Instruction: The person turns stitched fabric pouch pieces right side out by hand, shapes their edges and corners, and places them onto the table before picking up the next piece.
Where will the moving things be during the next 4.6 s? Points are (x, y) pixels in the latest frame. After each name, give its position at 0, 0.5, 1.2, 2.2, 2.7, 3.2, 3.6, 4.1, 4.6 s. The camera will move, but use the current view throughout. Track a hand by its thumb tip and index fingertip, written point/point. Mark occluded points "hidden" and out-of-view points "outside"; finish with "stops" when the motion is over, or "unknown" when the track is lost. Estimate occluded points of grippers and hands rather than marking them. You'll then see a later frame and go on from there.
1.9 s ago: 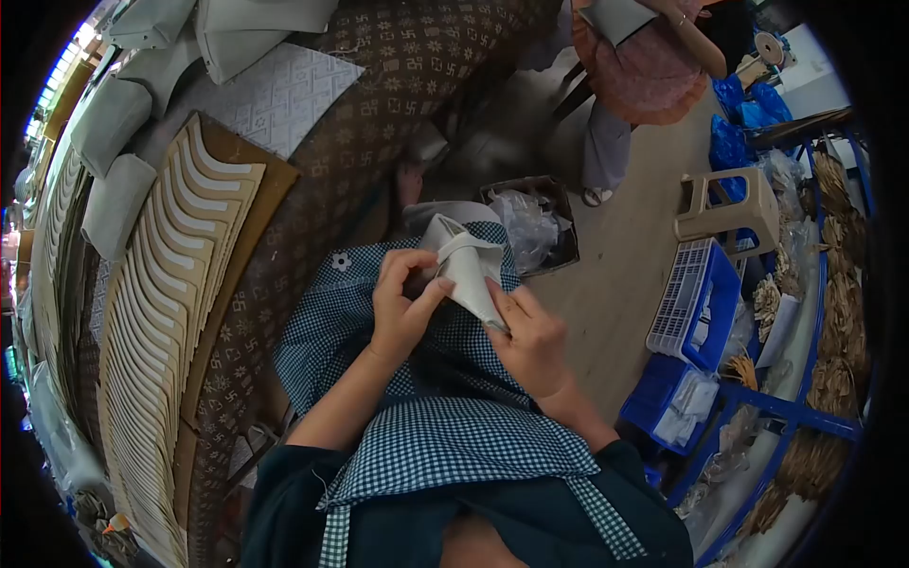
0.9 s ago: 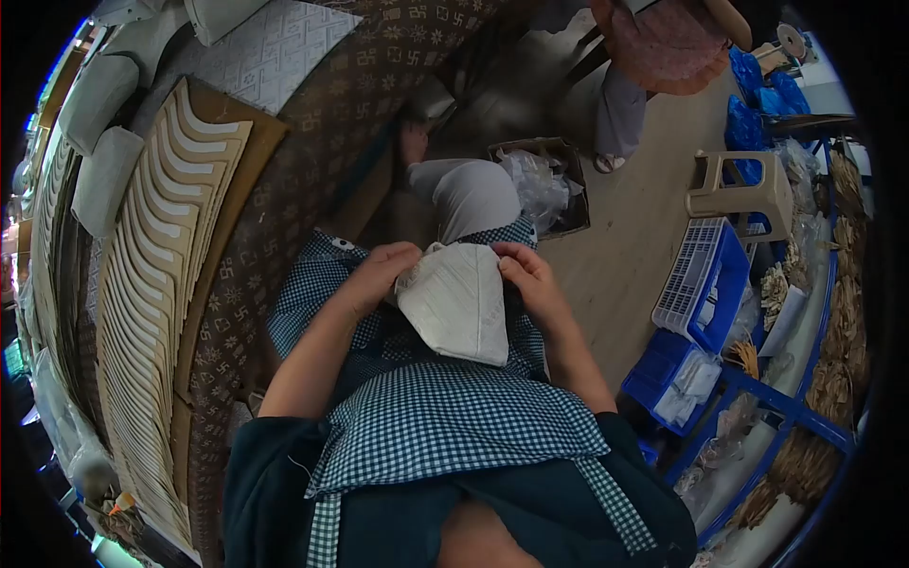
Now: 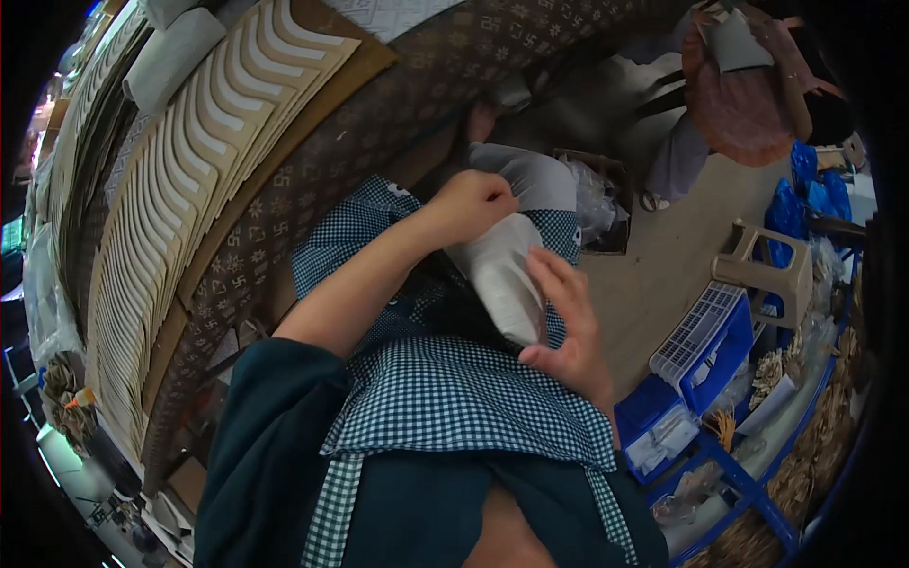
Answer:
white stitched fabric pouch: (503, 275) (530, 220) (543, 222) (496, 281) (501, 278) (506, 264) (516, 237) (525, 216) (568, 252)
left hand: (514, 207)/(508, 208) (498, 210)/(510, 163) (506, 204)/(491, 152) (483, 278)/(491, 256) (497, 240)/(495, 241) (483, 246)/(502, 220) (494, 196)/(507, 173) (502, 215)/(506, 213) (536, 246)/(534, 220)
right hand: (513, 351)/(531, 266) (546, 254)/(563, 217) (582, 275)/(582, 256) (543, 277)/(542, 275) (545, 258)/(534, 263) (555, 217)/(537, 225) (560, 262)/(556, 239) (538, 283)/(543, 253) (557, 278)/(578, 280)

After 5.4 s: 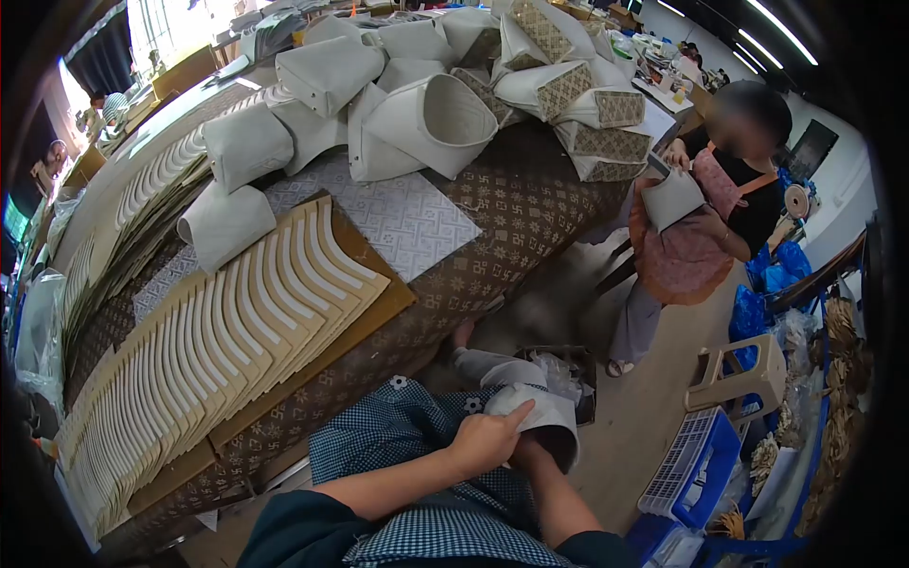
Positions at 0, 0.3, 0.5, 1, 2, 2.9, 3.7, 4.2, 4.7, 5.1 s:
white stitched fabric pouch: (537, 422) (538, 429) (537, 424) (538, 425) (591, 431) (545, 484) (526, 462) (479, 434) (477, 460) (500, 461)
left hand: (513, 431)/(528, 398) (530, 451)/(551, 419) (523, 442)/(542, 412) (521, 447)/(540, 416) (560, 456)/(579, 407) (519, 526)/(514, 393) (502, 487)/(515, 415) (424, 400)/(431, 373) (403, 388)/(437, 390) (469, 409)/(477, 394)
right hand: (488, 453)/(490, 428) (485, 448)/(493, 422) (484, 440)/(490, 414) (474, 434)/(481, 410) (544, 420)/(543, 397) (481, 459)/(481, 436) (509, 439)/(498, 429) (596, 412)/(581, 401) (540, 408)/(525, 399) (562, 411)/(564, 414)

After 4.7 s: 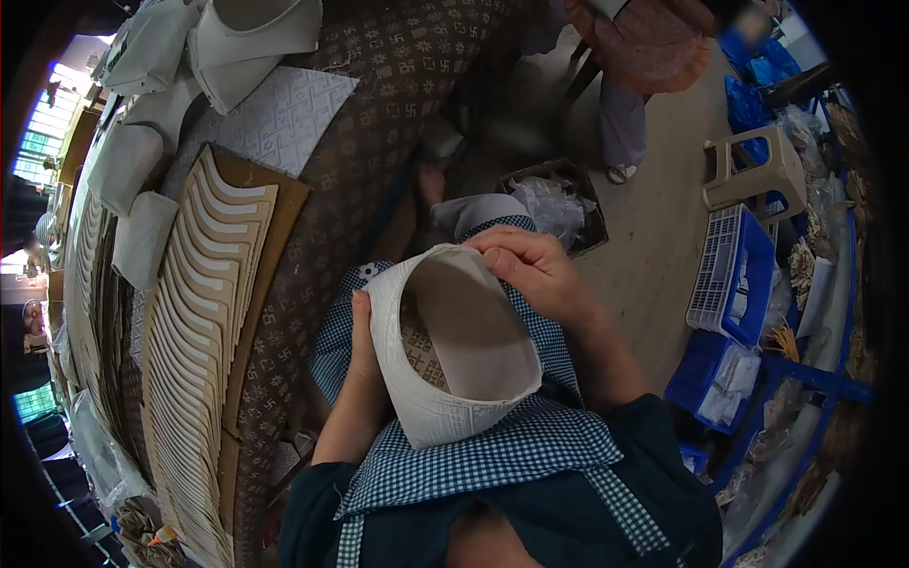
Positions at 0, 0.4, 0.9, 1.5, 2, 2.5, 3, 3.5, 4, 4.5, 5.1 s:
white stitched fabric pouch: (257, 26) (257, 26) (257, 26) (268, 13) (545, 206) (546, 304) (517, 306) (510, 288) (491, 275) (487, 266) (485, 291)
left hand: (344, 290)/(392, 271) (393, 293)/(418, 263) unknown
right hand: (488, 259)/(465, 252) (525, 252)/(529, 255) (547, 258)/(543, 273) (493, 273)/(492, 277) (676, 233)/(622, 209) (595, 287)/(602, 274) (543, 292)/(535, 292) (485, 310)/(482, 305) (482, 261)/(477, 260) (466, 254)/(466, 254) (482, 304)/(479, 276)

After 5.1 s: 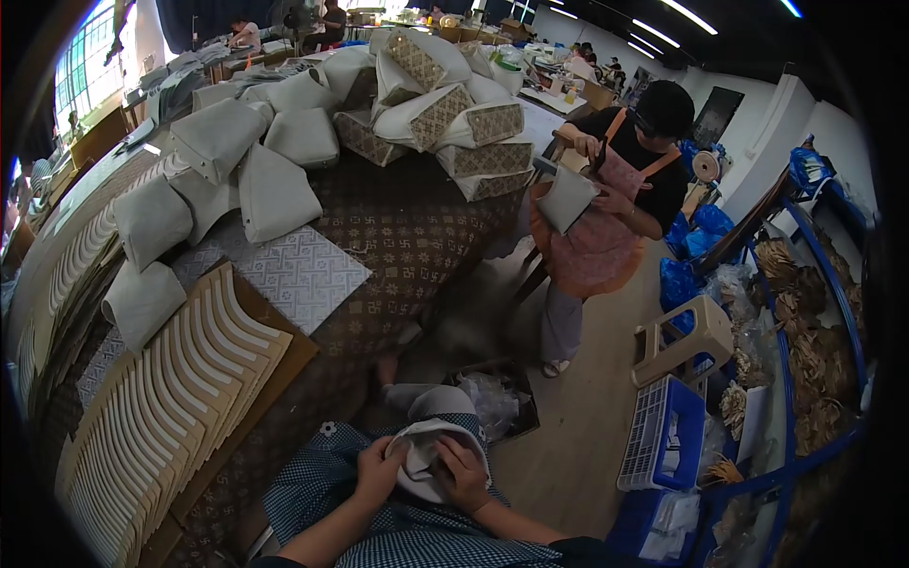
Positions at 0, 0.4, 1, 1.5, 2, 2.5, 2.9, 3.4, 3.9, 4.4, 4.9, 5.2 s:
white stitched fabric pouch: (439, 457) (456, 453) (440, 456) (453, 463) (465, 467) (450, 464) (453, 467) (451, 473) (451, 481) (459, 483) stops
left hand: (408, 446)/(408, 442) (431, 440)/(430, 438) (412, 434)/(415, 431) (425, 427)/(430, 425) (455, 452)/(461, 438) (430, 423)/(431, 414) (436, 434)/(437, 425) (433, 446)/(434, 437) (428, 455)/(426, 451) (460, 470)/(462, 454) (452, 460)/(457, 447) (448, 454)/(451, 444)
right hand: (437, 466)/(439, 444) (427, 467)/(423, 450) (424, 467)/(423, 443) (446, 470)/(442, 453) (432, 468)/(430, 462) (434, 460)/(439, 435) (430, 456)/(436, 439) (426, 460)/(430, 450) (424, 471)/(431, 454) (428, 477)/(434, 472) (421, 480)/(420, 472) (415, 474)/(414, 466)

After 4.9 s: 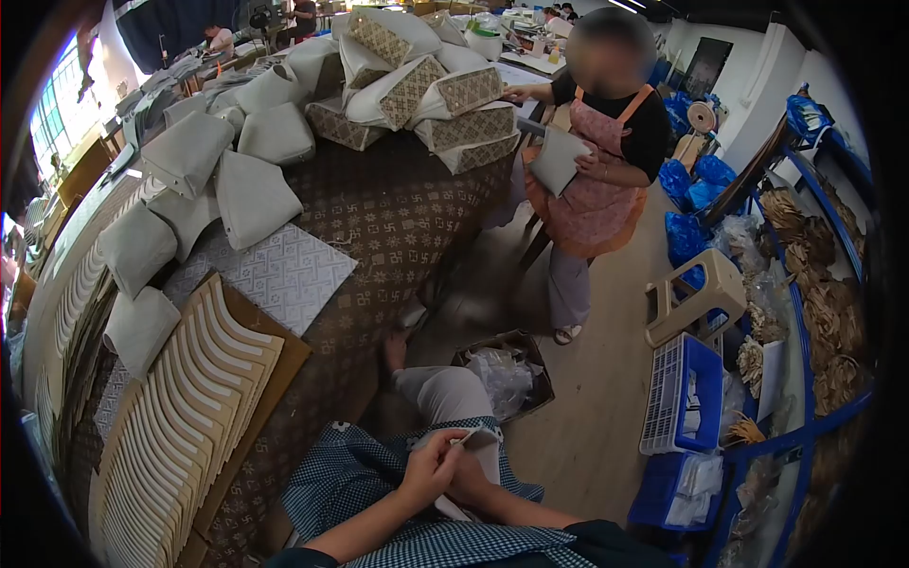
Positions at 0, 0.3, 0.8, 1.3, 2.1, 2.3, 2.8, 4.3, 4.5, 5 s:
white stitched fabric pouch: (470, 466) (471, 464) (456, 456) (506, 459) (482, 447) (458, 440) (428, 431) (425, 450) (429, 457) (461, 323)
left hand: (459, 449)/(463, 435) (455, 443)/(457, 432) (499, 472)/(500, 451) (425, 427)/(428, 400) (396, 430)/(422, 424) (396, 425)/(410, 427) (382, 406)/(391, 411) (399, 411)/(403, 413) (414, 416)/(406, 418) (455, 348)/(408, 307)
right hand: (431, 470)/(430, 462) (426, 464)/(425, 456) (445, 479)/(448, 470) (489, 428)/(489, 421) (478, 415)/(478, 407) (476, 408)/(476, 400) (467, 439)/(471, 394) (450, 476)/(461, 466) (456, 488)/(463, 473) (457, 385)/(462, 375)

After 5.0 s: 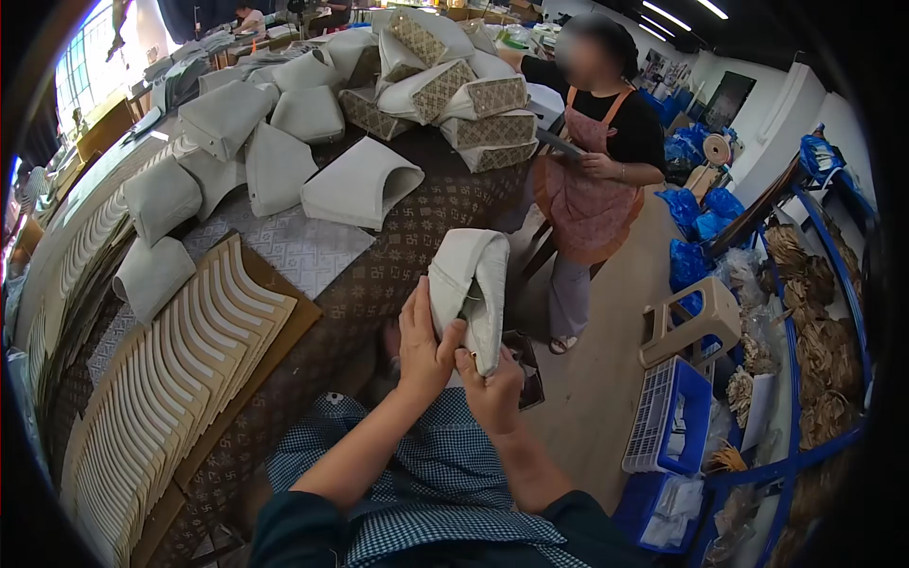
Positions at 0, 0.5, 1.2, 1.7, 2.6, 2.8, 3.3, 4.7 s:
white stitched fabric pouch: (469, 298) (465, 310) (451, 386) (457, 414) (469, 386) (459, 387) (463, 398) (419, 441)
left hand: (460, 322)/(421, 280) (414, 324)/(425, 320) (406, 389)/(405, 373) (421, 402)/(424, 401) (462, 397)/(439, 355) (429, 382)/(438, 354) (410, 381)/(419, 370) (399, 452)/(406, 419)
right hand: (459, 355)/(464, 347) (485, 360)/(479, 359) (476, 419)/(479, 387) (486, 400)/(487, 380) (475, 405)/(492, 372) (476, 408)/(482, 379) (504, 402)/(507, 379) (434, 449)/(439, 411)

